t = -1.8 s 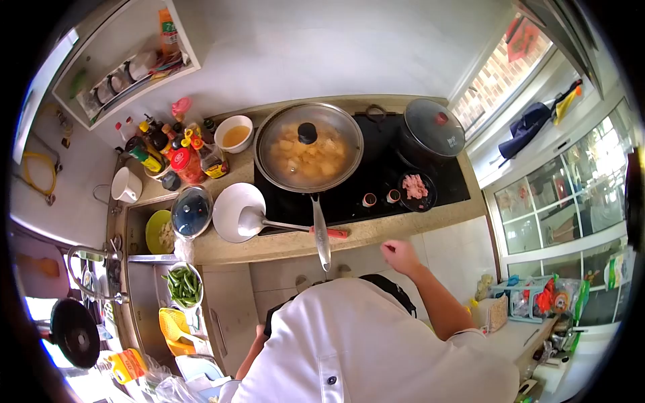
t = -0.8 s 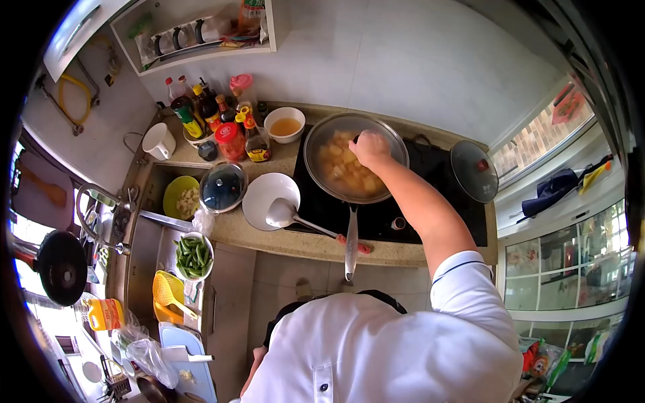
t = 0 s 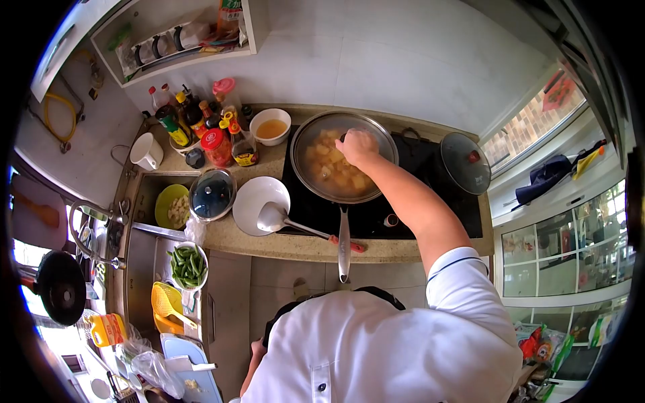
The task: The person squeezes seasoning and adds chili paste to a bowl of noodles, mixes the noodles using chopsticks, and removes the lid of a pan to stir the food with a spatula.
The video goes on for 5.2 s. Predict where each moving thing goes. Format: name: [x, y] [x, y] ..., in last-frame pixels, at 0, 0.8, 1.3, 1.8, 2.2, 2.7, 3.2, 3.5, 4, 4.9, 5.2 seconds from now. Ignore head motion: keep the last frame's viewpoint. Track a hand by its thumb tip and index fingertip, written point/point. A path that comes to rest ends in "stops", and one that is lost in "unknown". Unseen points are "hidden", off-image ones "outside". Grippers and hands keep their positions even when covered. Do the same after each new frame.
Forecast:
left hand: [270, 341]/[267, 334] [266, 327]/[262, 324] [268, 296]/[264, 298] [280, 292]/[276, 295] [270, 307]/[267, 310] [265, 316]/[264, 319] [270, 314]/[267, 321] [268, 316]/[265, 321] [277, 338]/[276, 339] [288, 351]/[292, 356] [299, 363]/[295, 367]
right hand: [336, 143]/[352, 142] [391, 251]/[397, 255] [393, 318]/[396, 322] [392, 310]/[396, 315] [388, 305]/[394, 309] [387, 303]/[395, 306] [389, 302]/[395, 303] [397, 298]/[395, 294] [377, 260]/[380, 258] [391, 295]/[394, 292] [397, 264]/[400, 262]

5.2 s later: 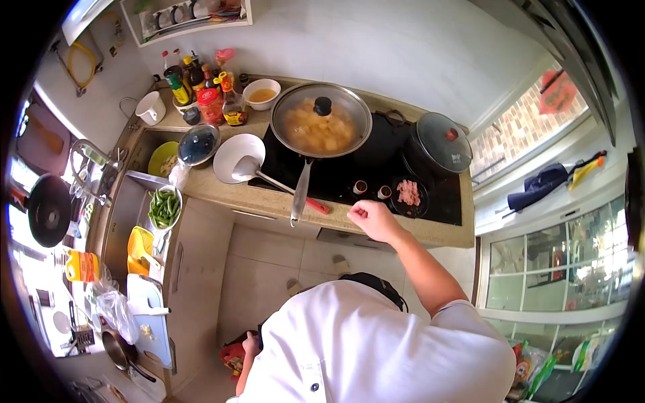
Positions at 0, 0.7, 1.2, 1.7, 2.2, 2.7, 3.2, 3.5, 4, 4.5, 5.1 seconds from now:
glass pan lid with black knob: [321, 118] [321, 118] [316, 121] [316, 121] [316, 121] [318, 121] [317, 121] [318, 121] [319, 118] [347, 68] [375, 69]
right hand: [350, 215]/[354, 215] [330, 109]/[334, 101] [319, 113]/[329, 101] [321, 114]/[327, 100] [321, 113]/[325, 100] [321, 114]/[325, 101] [321, 114]/[327, 102] [321, 114]/[326, 102] [322, 109]/[328, 100] [363, 58]/[362, 63] [386, 73]/[375, 70]

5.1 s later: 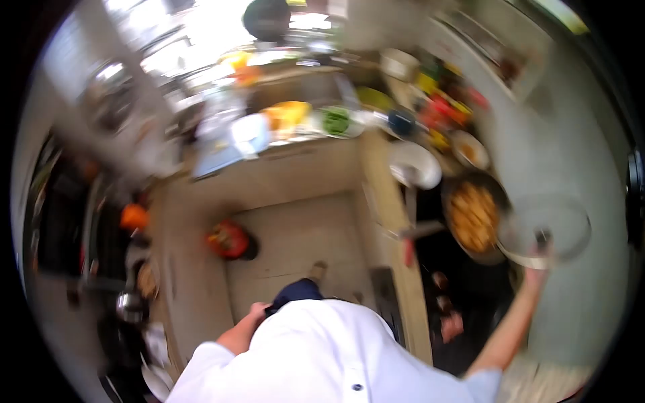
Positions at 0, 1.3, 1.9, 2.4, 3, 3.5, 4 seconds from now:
glass pan lid with black knob: [543, 232] [131, 103] [136, 94] [136, 94] hidden hidden hidden
metal spatula with red handle: [410, 210] hidden hidden [414, 208] [403, 201] [467, 205] [503, 264]
left hand: [272, 306]/[268, 310] [217, 298]/[219, 301] [197, 253]/[197, 256] [244, 193]/[240, 198] [329, 171]/[327, 177] [356, 160]/[353, 165] [379, 177]/[378, 183]
right hand: [545, 243]/[543, 232] [145, 95]/[146, 101] [162, 121]/[165, 126] [396, 235]/[403, 234] [394, 232]/[404, 233] [443, 232]/[447, 234] [512, 273]/[508, 285]

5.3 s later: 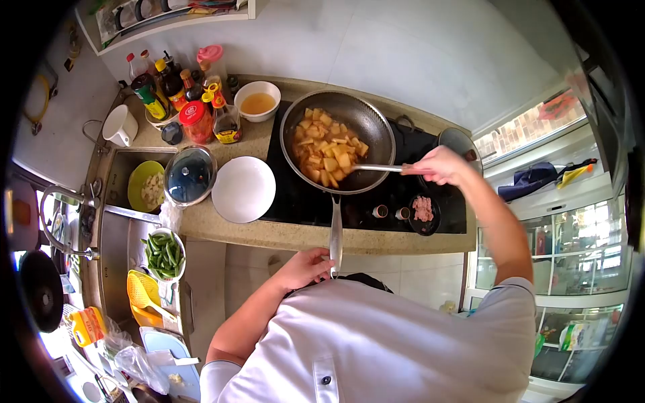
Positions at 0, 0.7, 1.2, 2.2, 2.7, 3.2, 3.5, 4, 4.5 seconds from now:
metal spatula with red handle: [381, 168] [408, 126] [367, 150] [405, 164] [379, 138] [392, 188] [383, 167] [399, 184] [394, 148]
left hand: [332, 263]/[333, 260] [336, 262]/[336, 259] [337, 262]/[336, 260] [317, 260]/[319, 258] [266, 265]/[273, 265] [256, 271]/[262, 271] [252, 270]/[258, 270] [244, 279]/[250, 279] [244, 279]/[249, 280]
right hand: [415, 166]/[420, 174] [424, 131]/[431, 129] [395, 160]/[394, 164] [437, 157]/[444, 162] [408, 152]/[410, 150] [425, 219]/[422, 204] [405, 201]/[405, 185] [435, 212]/[432, 197] [421, 179]/[421, 165]

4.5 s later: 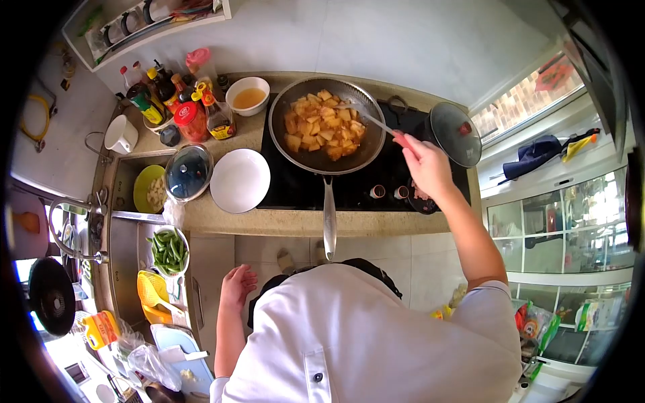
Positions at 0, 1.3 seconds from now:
metal spatula with red handle: [377, 122] [344, 153]
right hand: [408, 151]/[407, 137] [383, 183]/[379, 166]

